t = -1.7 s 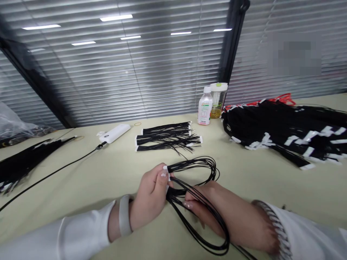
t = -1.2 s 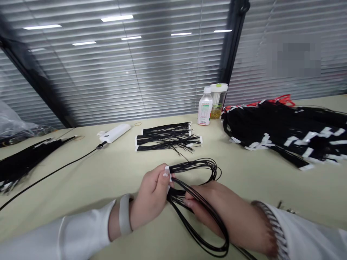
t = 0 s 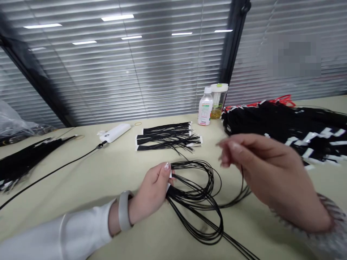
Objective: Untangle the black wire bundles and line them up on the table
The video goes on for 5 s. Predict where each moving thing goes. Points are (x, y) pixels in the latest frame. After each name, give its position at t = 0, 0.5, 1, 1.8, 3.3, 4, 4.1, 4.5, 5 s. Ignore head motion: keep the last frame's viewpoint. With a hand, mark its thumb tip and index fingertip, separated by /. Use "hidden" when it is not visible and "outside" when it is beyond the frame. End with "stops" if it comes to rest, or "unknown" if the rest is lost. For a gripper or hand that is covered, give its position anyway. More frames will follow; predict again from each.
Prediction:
looped black wire bundle with white connectors: (195, 196) (197, 211) (200, 213) (201, 215) (198, 206) (196, 199) (197, 201) (196, 198) (200, 203)
left hand: (171, 162)/(172, 180) (177, 169)/(177, 189) (177, 171)/(178, 190) (181, 174)/(181, 196) (175, 165)/(174, 184) (169, 162)/(171, 181) (170, 164)/(172, 182) (171, 162)/(172, 181) (176, 166)/(175, 185)
right hand: (228, 146)/(221, 141) (199, 181)/(192, 187) (197, 188)/(196, 199) (196, 186)/(202, 197) (200, 186)/(197, 181) (196, 202)/(211, 219) (193, 205)/(206, 219) (207, 183)/(210, 191) (250, 141)/(242, 120)

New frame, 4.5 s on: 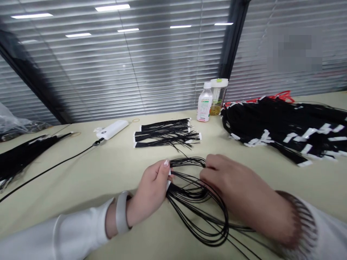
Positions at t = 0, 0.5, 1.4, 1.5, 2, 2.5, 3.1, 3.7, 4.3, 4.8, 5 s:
looped black wire bundle with white connectors: (195, 196) (200, 202) (203, 208) (203, 208) (206, 212) (201, 202) (196, 196) (197, 200) stops
left hand: (169, 159)/(171, 179) (175, 164)/(174, 183) (178, 170)/(178, 191) (178, 170)/(178, 191) (182, 174)/(179, 193) (173, 162)/(174, 181) (168, 160)/(170, 178) (171, 163)/(170, 181) (172, 165)/(171, 184) stops
right hand: (207, 180)/(210, 189) (255, 138)/(247, 115) (198, 176)/(205, 190) (198, 177)/(204, 191) (198, 177)/(208, 193) (202, 182)/(206, 172) (199, 199)/(213, 208) (193, 200)/(206, 215) (190, 201)/(205, 215) (197, 204)/(195, 209) (198, 206)/(206, 217)

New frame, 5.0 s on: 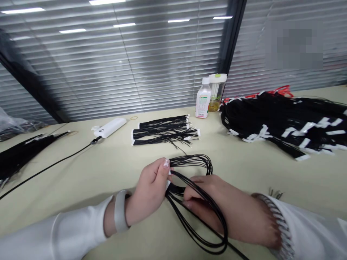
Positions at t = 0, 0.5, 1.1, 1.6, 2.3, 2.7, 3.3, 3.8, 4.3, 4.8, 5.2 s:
looped black wire bundle with white connectors: (195, 198) (196, 200) (197, 202) (197, 203) (197, 202) (197, 203) (195, 199) (194, 190) (194, 197) (197, 204) (199, 206)
left hand: (168, 160)/(168, 180) (169, 164)/(171, 182) (170, 164)/(171, 184) (171, 164)/(171, 183) (172, 164)/(171, 182) (172, 163)/(171, 183) (171, 159)/(169, 179) (168, 155)/(170, 173) (167, 156)/(170, 176) (172, 163)/(171, 184) (174, 166)/(173, 186)
right hand: (194, 202)/(202, 213) (185, 202)/(200, 214) (183, 204)/(199, 216) (183, 202)/(197, 214) (187, 201)/(194, 213) (183, 201)/(193, 212) (192, 196)/(194, 203) (227, 129)/(221, 117) (190, 172)/(193, 180) (191, 177)/(192, 185) (191, 178)/(192, 187)

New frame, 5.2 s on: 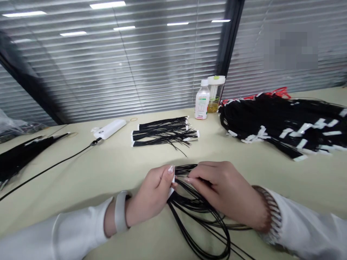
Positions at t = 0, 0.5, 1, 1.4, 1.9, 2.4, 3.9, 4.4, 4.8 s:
looped black wire bundle with white connectors: (198, 206) (197, 205) (194, 194) (187, 184) (191, 190) (190, 192) (190, 204) (193, 204) (169, 196)
left hand: (173, 167)/(173, 186) (175, 165)/(174, 185) (168, 156)/(167, 176) (159, 153)/(161, 173) (165, 153)/(164, 174) (164, 154)/(165, 175) (166, 166)/(166, 185) (170, 167)/(172, 187) (143, 158)/(147, 178)
right hand: (191, 178)/(192, 188) (189, 178)/(189, 182) (200, 177)/(215, 193) (202, 197)/(200, 209) (190, 191)/(209, 204) (202, 181)/(207, 194) (187, 176)/(194, 189) (188, 175)/(192, 185) (172, 193)/(195, 205)

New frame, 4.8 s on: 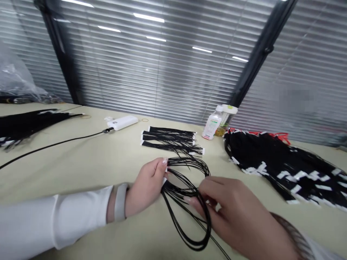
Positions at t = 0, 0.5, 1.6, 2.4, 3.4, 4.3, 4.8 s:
looped black wire bundle with white connectors: (188, 196) (176, 180) (182, 184) (184, 194) (186, 195) (181, 192) (183, 193)
left hand: (168, 158)/(166, 176) (157, 153)/(157, 169) (161, 155)/(160, 172) (167, 159)/(164, 175) (172, 163)/(166, 180) (168, 157)/(164, 175) (168, 158)/(164, 175)
right hand: (192, 194)/(212, 209) (174, 187)/(173, 195) (188, 178)/(189, 186) (184, 172)/(184, 178) (186, 174)/(181, 177) (180, 202)/(188, 209) (182, 189)/(195, 201)

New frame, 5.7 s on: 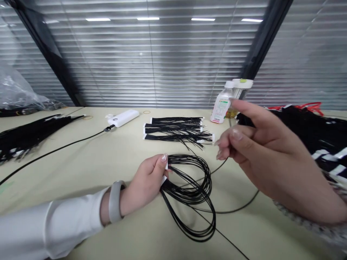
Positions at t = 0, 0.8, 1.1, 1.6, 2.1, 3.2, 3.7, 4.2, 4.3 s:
looped black wire bundle with white connectors: (189, 194) (189, 196) (190, 198) (190, 197) (192, 199) (184, 177) (184, 175) (183, 178) (186, 187)
left hand: (168, 154)/(166, 175) (168, 157)/(167, 178) (170, 159)/(169, 180) (171, 158)/(169, 179) (173, 160)/(171, 180) (160, 146)/(160, 163) (159, 145)/(161, 162) (160, 146)/(162, 164) (164, 149)/(163, 169)
right hand: (229, 132)/(227, 110) (194, 167)/(202, 179) (194, 167)/(202, 179) (196, 167)/(204, 180) (190, 170)/(194, 181) (213, 179)/(224, 191) (220, 189)/(221, 196) (285, 180)/(274, 152) (273, 179)/(288, 133)

